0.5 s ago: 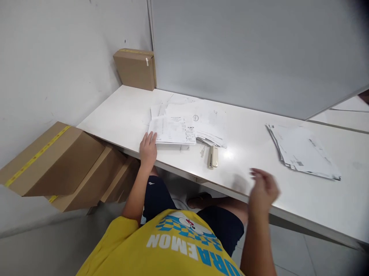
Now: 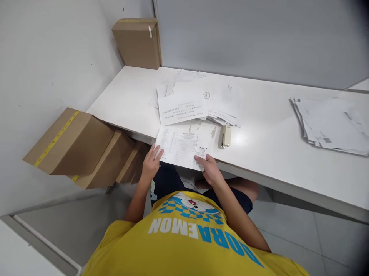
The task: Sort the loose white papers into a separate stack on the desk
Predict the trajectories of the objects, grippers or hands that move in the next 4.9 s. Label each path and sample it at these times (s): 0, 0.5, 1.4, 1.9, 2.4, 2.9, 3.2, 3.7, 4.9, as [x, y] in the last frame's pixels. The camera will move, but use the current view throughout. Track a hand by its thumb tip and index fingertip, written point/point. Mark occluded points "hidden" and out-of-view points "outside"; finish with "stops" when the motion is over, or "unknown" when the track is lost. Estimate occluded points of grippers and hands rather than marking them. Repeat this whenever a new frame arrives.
printed form sheets: [181, 148] [311, 134] outside outside outside [341, 147] [318, 162] [295, 168] [289, 159]
left hand: [157, 158]/[164, 150] [205, 131]/[200, 115] [269, 126]/[266, 109] unknown
right hand: [197, 154]/[194, 152] [265, 145]/[264, 140] [307, 158]/[310, 151] [301, 155]/[307, 149] [302, 156]/[309, 149] [298, 158]/[305, 151] [290, 171]/[291, 163] [284, 179]/[286, 171] [277, 172]/[279, 165]

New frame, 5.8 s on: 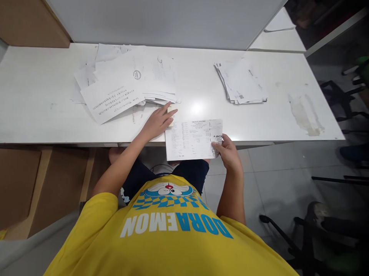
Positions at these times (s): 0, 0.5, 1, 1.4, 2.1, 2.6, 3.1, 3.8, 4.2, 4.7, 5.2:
printed form sheets: [194, 140] [256, 77] [235, 89] [243, 86] stops
white sheet with large text lines: [112, 97] [112, 97] [102, 108] [110, 110] [199, 113] [207, 128] [206, 130] [232, 151] [249, 134] [228, 125] [204, 149]
white sheet with circled mark: [130, 74] [130, 74] [130, 74] [130, 74] [130, 74] [126, 80] [156, 69] [205, 143] [224, 127] [212, 125] [192, 153]
left hand: [174, 118]/[179, 111] [165, 113]/[168, 103] [142, 118]/[138, 104] [121, 123]/[123, 110] [165, 115]/[185, 105] [148, 98]/[147, 87] [146, 86]/[151, 90] [199, 152]/[199, 155] [201, 133]/[203, 119] [193, 117]/[188, 109] [171, 147]/[165, 135]
right hand: [212, 142]/[213, 135] [260, 91]/[264, 90] [235, 105]/[247, 98] [220, 111]/[219, 108] [182, 137]/[187, 130] [206, 144]/[213, 136] [212, 143]/[216, 138] [244, 148]/[230, 144] [245, 140]/[243, 136] [230, 128]/[232, 119] [216, 149]/[211, 146]

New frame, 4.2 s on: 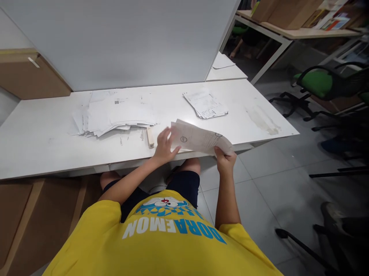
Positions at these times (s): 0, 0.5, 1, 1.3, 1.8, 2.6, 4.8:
white sheet with large text lines: [211, 140] [196, 136] [184, 159] [180, 154] [182, 153] [189, 150] [206, 108]
white sheet with circled mark: [195, 139] [186, 138] [176, 166] [173, 159] [176, 157] [184, 155] [204, 107]
left hand: [178, 146]/[177, 135] [167, 134]/[165, 129] [157, 162]/[151, 153] [149, 161]/[145, 151] [150, 151]/[153, 141] [149, 152]/[155, 142] [112, 117]/[111, 117]
right hand: [215, 147]/[214, 144] [201, 139]/[203, 131] [196, 159]/[194, 157] [191, 155]/[190, 151] [193, 155]/[192, 151] [204, 152]/[203, 149] [222, 126]/[223, 121]

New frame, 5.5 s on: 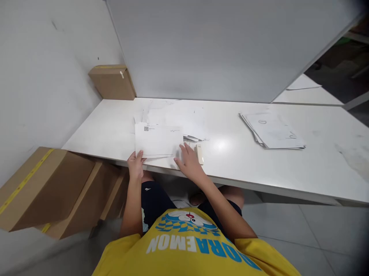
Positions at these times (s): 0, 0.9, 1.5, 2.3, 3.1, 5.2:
white sheets with QR code: [160, 141] [162, 150] [173, 163] [230, 188] [229, 180] [276, 134]
left hand: [143, 150]/[142, 150] [146, 152]/[137, 144] [149, 157]/[148, 156] [198, 175]/[198, 167] [205, 154]/[210, 151] [202, 158]/[205, 153]
right hand: [176, 157]/[178, 146] [180, 148]/[183, 144] [195, 164]/[192, 157] [250, 182]/[246, 179] [249, 175]/[244, 171] unknown

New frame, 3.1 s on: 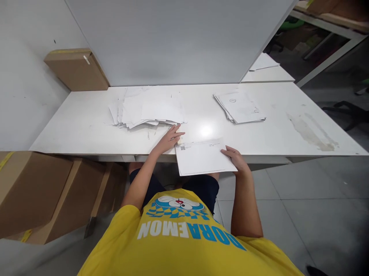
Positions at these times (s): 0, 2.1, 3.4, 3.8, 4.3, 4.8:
white sheets with QR code: [204, 157] [238, 108] stops
left hand: [181, 137]/[186, 134] [179, 141]/[182, 137] [148, 123]/[149, 118] [148, 125]/[149, 119] [147, 125]/[142, 113] [142, 125]/[141, 115]

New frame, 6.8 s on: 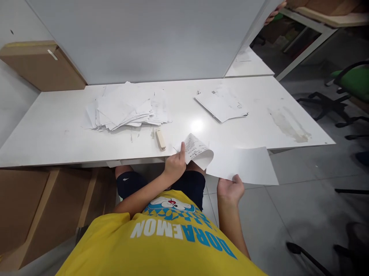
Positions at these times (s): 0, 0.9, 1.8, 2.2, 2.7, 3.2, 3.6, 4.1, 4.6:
blank white sheet: [242, 165] [234, 159] [222, 145] hidden hidden hidden hidden hidden hidden
white sheet with handwritten list: [197, 151] [208, 155] [197, 151] [194, 149] [197, 141] [205, 133] [208, 138] [193, 160] [187, 159]
left hand: [180, 157]/[183, 141] [181, 162]/[196, 153] [186, 158]/[187, 156] [181, 153]/[181, 149] [178, 146]/[177, 139] [186, 128]/[184, 120] [183, 133]/[180, 120] [166, 139]/[167, 127] [164, 141]/[168, 135]
right hand: [237, 174]/[238, 165] [228, 163]/[220, 153] [223, 158]/[220, 148] [220, 146]/[216, 143] [220, 141]/[221, 135] [226, 134]/[226, 133] [232, 138]/[231, 139] [218, 157]/[214, 154] [209, 159]/[207, 156]

